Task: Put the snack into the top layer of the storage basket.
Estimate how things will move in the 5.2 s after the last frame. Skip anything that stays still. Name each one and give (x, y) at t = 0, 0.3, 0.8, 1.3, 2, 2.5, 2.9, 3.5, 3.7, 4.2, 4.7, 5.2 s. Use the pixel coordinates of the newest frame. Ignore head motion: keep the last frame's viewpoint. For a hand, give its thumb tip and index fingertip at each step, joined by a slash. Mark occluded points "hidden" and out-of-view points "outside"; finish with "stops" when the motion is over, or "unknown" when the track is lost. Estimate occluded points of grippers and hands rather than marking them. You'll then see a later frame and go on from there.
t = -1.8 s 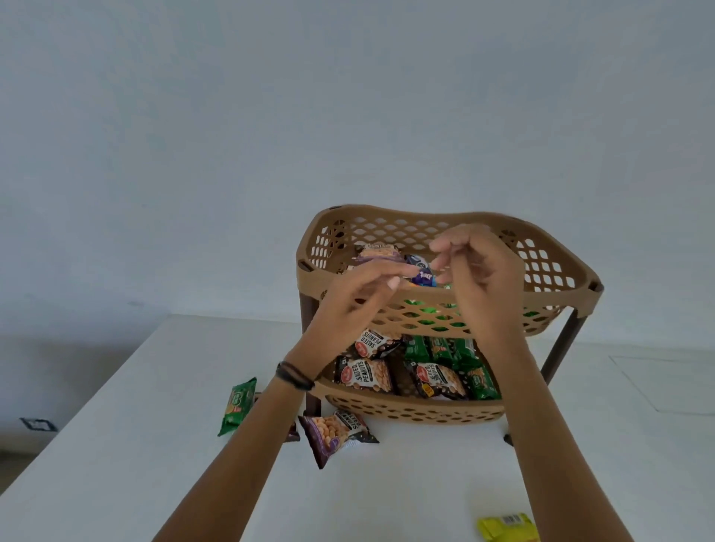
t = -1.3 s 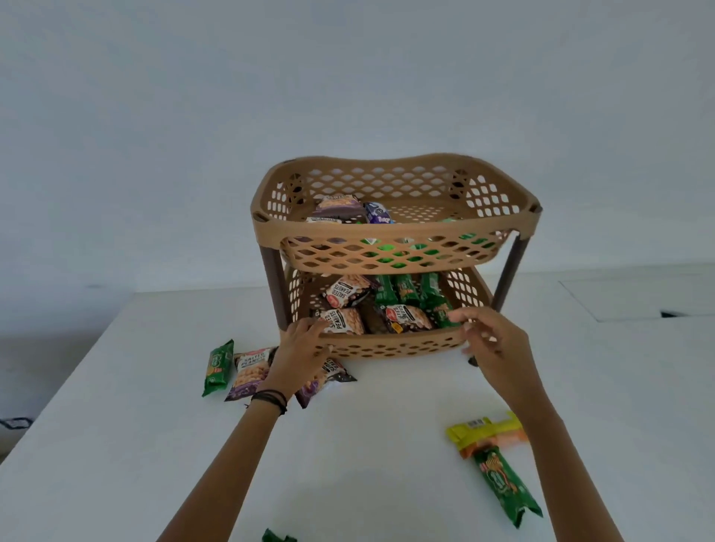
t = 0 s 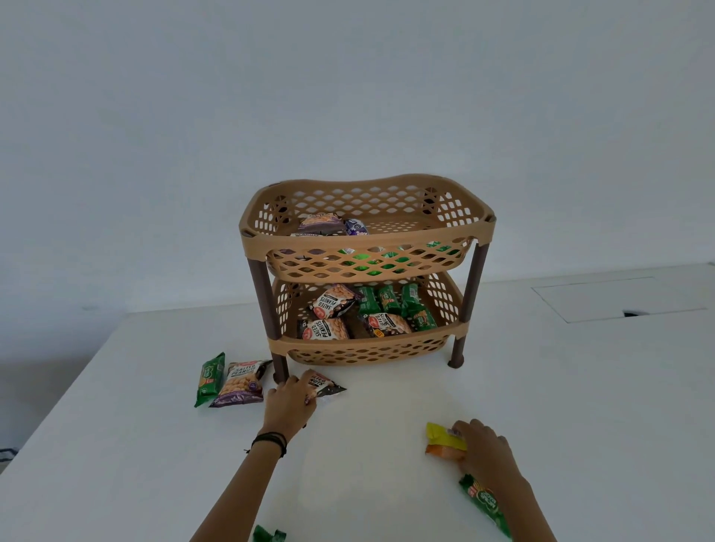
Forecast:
purple peanut packet: (320, 387) (327, 390) (349, 334) (372, 219) (397, 187) (397, 205) (403, 218) (390, 220) stops
yellow and orange snack packets: (451, 443) (450, 424) (459, 330) (472, 195) (440, 176) (432, 223) (431, 225) (425, 225) stops
left hand: (311, 392)/(312, 368) (323, 398)/(330, 374) (347, 336)/(359, 305) (364, 222)/(373, 186) (388, 187)/(385, 177) (386, 201)/(380, 193) (399, 212)/(385, 220) (408, 186)/(407, 174) (400, 179)/(401, 170) (307, 233)/(320, 222) (262, 366)/(269, 345) (278, 483)/(273, 486)
right hand: (466, 451)/(452, 425) (454, 434)/(448, 406) (457, 347)/(453, 316) (458, 211)/(458, 171) (431, 185)/(441, 174) (432, 220)/(444, 189) (435, 219)/(431, 219) (447, 168)/(436, 170) (466, 152)/(451, 146) (505, 212)/(499, 194) (487, 346)/(477, 332) (464, 467)/(481, 456)

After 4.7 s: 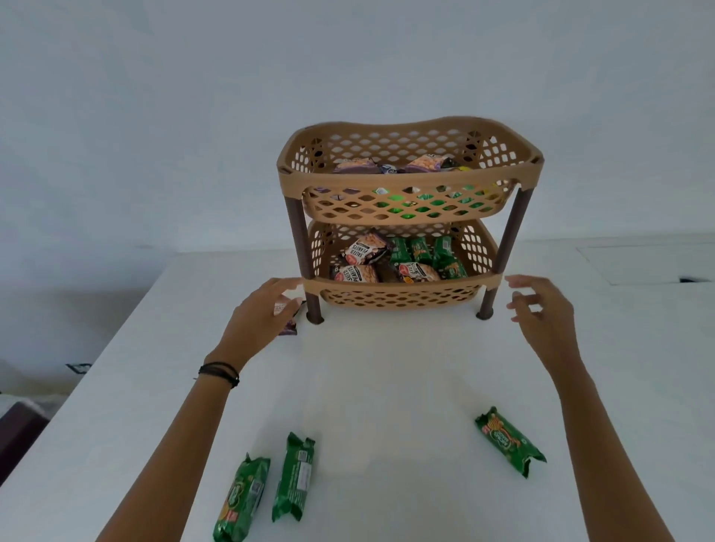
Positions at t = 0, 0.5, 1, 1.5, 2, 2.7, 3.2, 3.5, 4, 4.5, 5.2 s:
green biscuit packet: (294, 477) (294, 477) (295, 479) (323, 414) (351, 288) (331, 157) (329, 173) (334, 170) (323, 182) (318, 177) (308, 168)
green biscuit packet: (509, 440) (509, 440) (502, 435) (485, 368) (474, 272) (435, 274) (382, 257) (386, 271) (388, 269) (387, 275) (387, 275)
left hand: (297, 296)/(304, 279) (309, 401)/(305, 403) (322, 460)/(310, 438) (342, 398)/(341, 381) (349, 271)/(356, 250) (329, 142)/(331, 135) (319, 148)/(312, 157) (336, 163)/(320, 157) (320, 148)/(315, 152) (323, 127)/(331, 129) (243, 300)/(249, 288)
right hand: (519, 293)/(510, 279) (483, 406)/(501, 400) (492, 449)/(489, 411) (478, 384)/(475, 348) (465, 293)/(470, 253) (432, 291)/(430, 256) (373, 257)/(384, 245) (384, 277)/(396, 255) (390, 271)/(394, 275) (391, 259)/(380, 249) (332, 319)/(315, 309)

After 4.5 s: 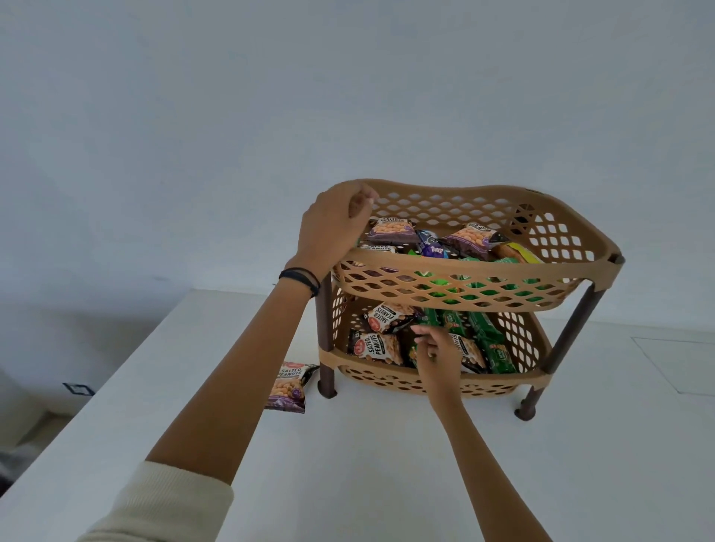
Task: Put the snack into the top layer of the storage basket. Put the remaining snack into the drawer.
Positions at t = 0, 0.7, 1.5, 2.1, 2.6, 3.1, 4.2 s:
left hand: (366, 197)/(374, 198) (248, 379)/(258, 364) (194, 468)/(203, 442) outside/(141, 539) outside outside outside
right hand: (423, 340)/(412, 327) (348, 410)/(330, 399) (347, 495)/(329, 479) outside/(331, 525) outside outside outside

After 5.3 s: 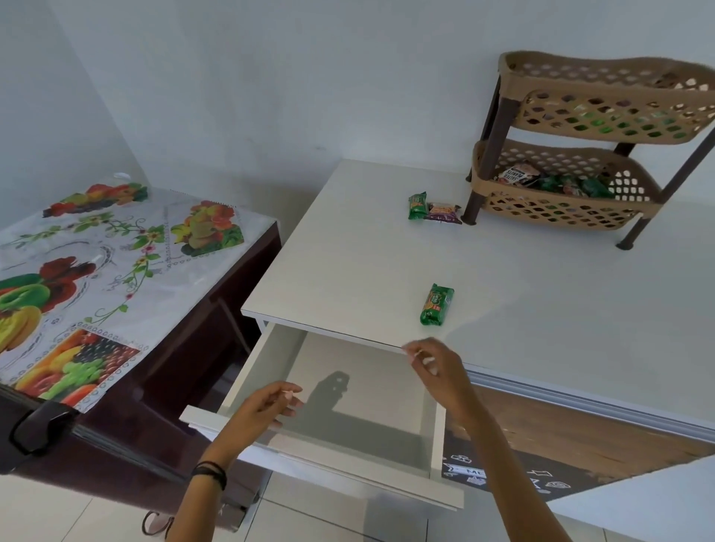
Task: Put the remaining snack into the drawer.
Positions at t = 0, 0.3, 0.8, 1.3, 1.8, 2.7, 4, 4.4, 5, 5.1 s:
green biscuit packet: (437, 304) (437, 304) (432, 299) (464, 268) (464, 270) (439, 329) (389, 435) (389, 456) (382, 449) (382, 445)
green biscuit packet: (418, 206) (418, 206) (418, 206) (420, 200) (414, 214) (340, 322) (338, 408) stops
left hand: (289, 395)/(302, 393) (321, 351)/(333, 350) (394, 258)/(404, 253) (425, 207)/(420, 198) (416, 218)/(418, 219) (334, 324)/(340, 310) (336, 412)/(342, 392) (320, 403)/(326, 388) (313, 404)/(314, 401) (312, 404)/(313, 401)
right hand: (412, 359)/(403, 350) (428, 320)/(448, 298) (423, 310)/(423, 286) (454, 275)/(456, 256) (455, 276)/(457, 258) (434, 344)/(437, 312) (389, 437)/(388, 423) (389, 452)/(392, 444) (390, 442)/(377, 438) (395, 441)/(375, 426)

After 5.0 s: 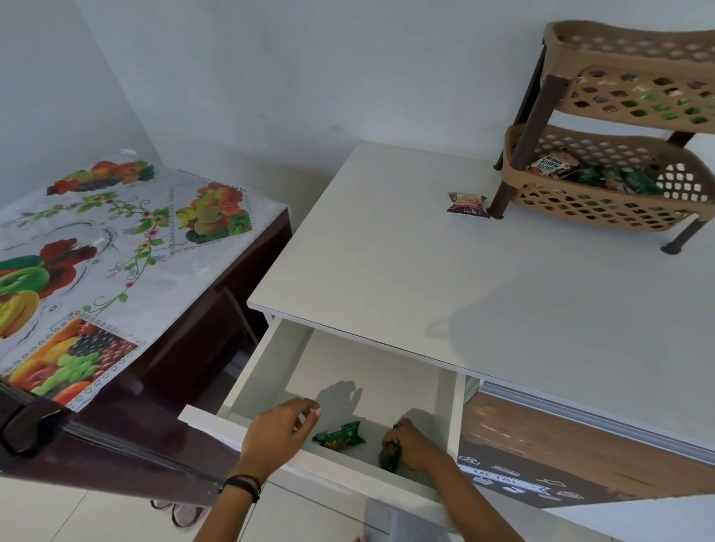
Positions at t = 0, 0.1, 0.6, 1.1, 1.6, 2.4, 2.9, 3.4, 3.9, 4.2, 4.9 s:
green biscuit packet: (390, 454) (390, 449) (398, 409) (398, 409) (398, 409) (398, 409) (398, 409) (398, 409) (398, 409) (398, 409) hidden
purple peanut packet: (468, 204) (468, 204) (468, 204) (468, 204) (459, 198) (432, 262) (389, 370) (388, 411) (382, 392) (382, 392) hidden
white drawer: (322, 458) (322, 458) (322, 458) (322, 458) (322, 458) (322, 458) (322, 458) (322, 458) (322, 458) (345, 397) (356, 365)
left hand: (319, 409)/(321, 405) (319, 409)/(320, 404) (317, 398)/(319, 391) (323, 370)/(309, 335) (332, 356)/(313, 324) (335, 350)/(321, 313) (329, 353)/(313, 319) (325, 369)/(309, 333) (332, 361)/(321, 327) (357, 405)/(356, 341) (371, 363)/(365, 333)
right hand: (399, 449)/(386, 442) (404, 448)/(384, 429) (383, 401)/(371, 390) (448, 239)/(450, 223) (446, 202)/(462, 191) (429, 273)/(437, 247) (391, 386)/(372, 342) (392, 423)/(384, 394) (408, 387)/(399, 365) (398, 425)/(426, 355) (430, 386)/(427, 356)

